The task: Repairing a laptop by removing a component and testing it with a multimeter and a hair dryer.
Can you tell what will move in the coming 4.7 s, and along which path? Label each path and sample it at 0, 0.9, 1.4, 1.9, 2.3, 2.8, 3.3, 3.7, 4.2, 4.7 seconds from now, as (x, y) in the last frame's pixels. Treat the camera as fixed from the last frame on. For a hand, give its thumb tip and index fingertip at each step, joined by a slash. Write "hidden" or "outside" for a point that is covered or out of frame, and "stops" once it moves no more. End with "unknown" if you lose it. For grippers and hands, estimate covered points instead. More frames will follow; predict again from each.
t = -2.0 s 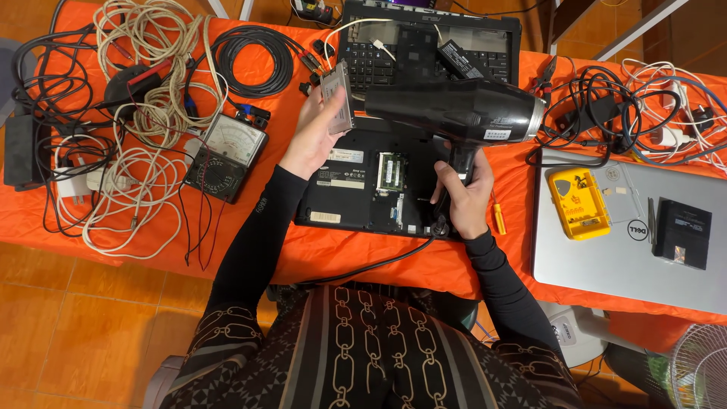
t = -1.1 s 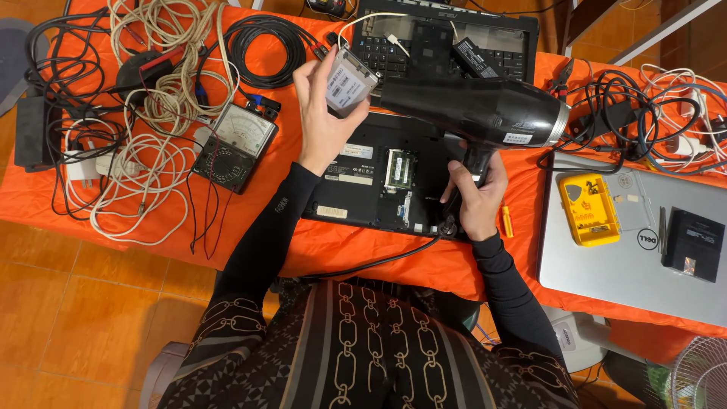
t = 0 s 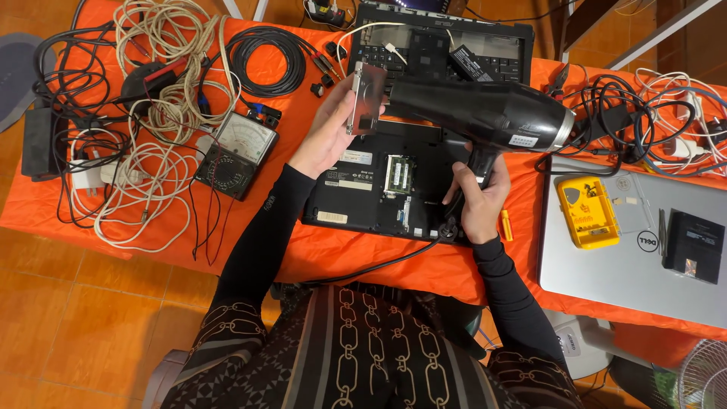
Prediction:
black hair dryer: (486, 114) (477, 117) (474, 117) (477, 116) (476, 117) (481, 115) (479, 116) (476, 117) stops
silver SSD with white label: (366, 99) (359, 87) (357, 83) (359, 91) (368, 100) (374, 104) (374, 105) (368, 101) (342, 82) (343, 83)
left hand: (351, 95)/(364, 74) (344, 90)/(350, 68) (326, 80)/(353, 62) (345, 94)/(357, 66) (364, 114)/(371, 79) (374, 124)/(372, 77) (372, 121)/(378, 83) (362, 109)/(371, 81) (333, 87)/(343, 65) (325, 82)/(350, 69)

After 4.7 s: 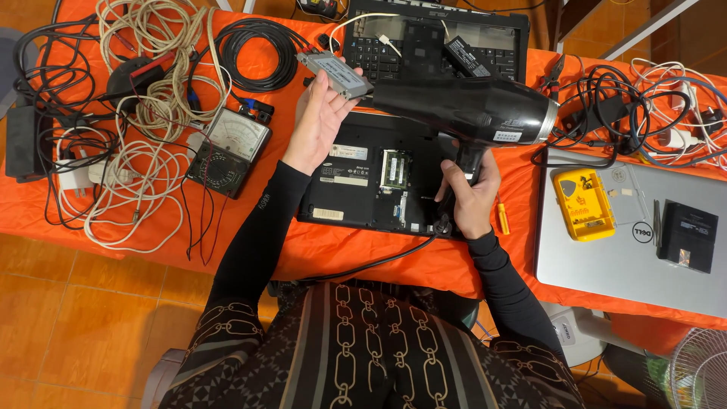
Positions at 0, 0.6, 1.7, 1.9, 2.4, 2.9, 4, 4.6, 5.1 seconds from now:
black hair dryer: (471, 110) (471, 111) (460, 110) (466, 110) (470, 106) (472, 105) (488, 104) (354, 39) (268, 40)
silver SSD with white label: (336, 75) (341, 89) (348, 82) (349, 87) (360, 89) (355, 85) (359, 89) (186, 82) (207, 86)
left hand: (318, 74)/(344, 60) (326, 79)/(356, 74) (358, 99)/(341, 60) (364, 108)/(336, 62) (367, 111)/(351, 74) (342, 86)/(354, 61) (337, 86)/(354, 69) (176, 103)/(166, 89) (194, 105)/(186, 94)
right hand: (448, 162)/(454, 143) (446, 165)/(454, 144) (443, 164)/(447, 145) (447, 164)/(451, 145) (451, 163)/(455, 144) (451, 162)/(454, 142) (463, 159)/(462, 141) (362, 91)/(359, 88) (280, 67)/(287, 71)

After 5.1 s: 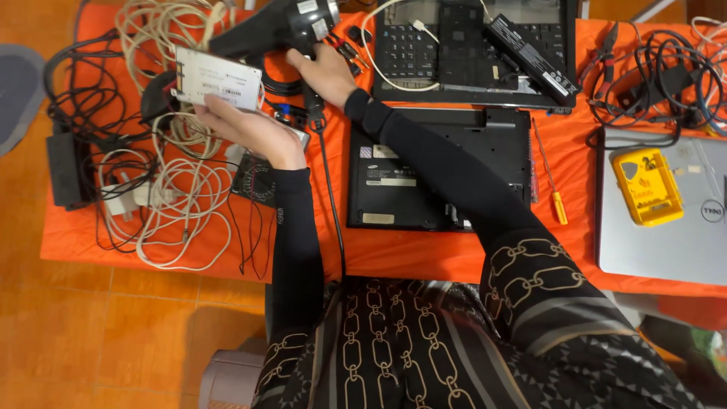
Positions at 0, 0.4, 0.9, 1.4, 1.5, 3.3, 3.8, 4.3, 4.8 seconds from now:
black hair dryer: (282, 23) (312, 37) stops
silver SSD with white label: (219, 80) (388, 82) (469, 128) (486, 155) (487, 161) (510, 166) stops
red multimeter probe: (166, 70) (166, 70) (166, 70) (166, 70) (166, 70) hidden (461, 60) (566, 121) (600, 121)
black multimeter probe: hidden hidden hidden hidden hidden hidden (366, 76) (526, 123) (484, 105)
left hand: (209, 103)/(197, 90) (353, 85)/(356, 78) (452, 150)/(440, 134) (464, 161)/(467, 129) (462, 161)/(460, 125) unknown
right hand: (295, 52)/(300, 55) (437, 74)/(412, 74) (454, 160)/(486, 105) (501, 127)/(503, 116) (505, 124)/(505, 116) (519, 111)/(510, 109) (499, 129)/(519, 97) (522, 121)/(530, 105) (566, 123)/(567, 114)

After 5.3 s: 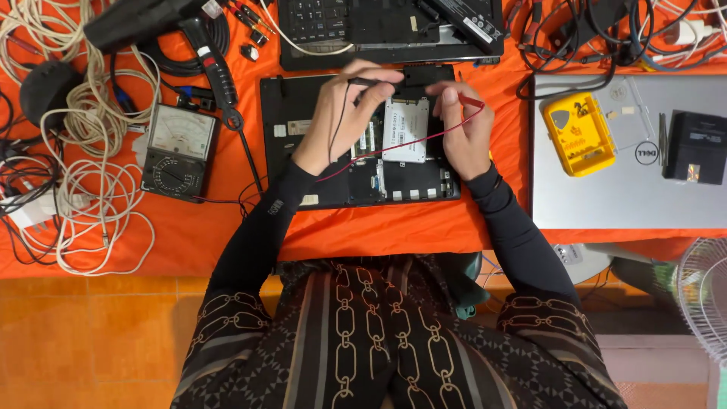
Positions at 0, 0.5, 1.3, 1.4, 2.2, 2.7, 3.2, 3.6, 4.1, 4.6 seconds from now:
red multimeter probe: (468, 100) (485, 89) (463, 103) (465, 107) (464, 120) (462, 120) (462, 121) (453, 123) (460, 122) (455, 125)
black multimeter probe: (370, 83) (365, 76) (384, 90) (384, 90) (384, 94) (387, 96) (392, 97) (390, 94) (388, 93) (385, 90)
left hand: (393, 87)/(399, 77) (393, 81)/(393, 77) (407, 101)/(406, 99) (407, 103)/(407, 100) (406, 105)/(406, 102) (408, 106)/(407, 103) (412, 108)/(410, 104) (407, 106)/(408, 105) (407, 101)/(405, 101) (402, 99)/(398, 100)
right hand: (449, 90)/(432, 95) (485, 84)/(466, 97) (454, 96)/(441, 115) (455, 104)/(446, 120) (455, 103)/(445, 130) stops

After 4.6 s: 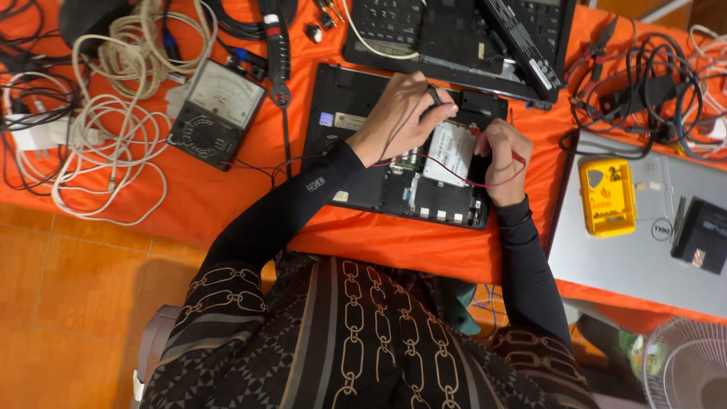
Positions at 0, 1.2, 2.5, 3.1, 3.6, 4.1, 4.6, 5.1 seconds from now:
left hand: (452, 111)/(445, 110) (457, 117)/(452, 115) (459, 119)/(457, 120) stops

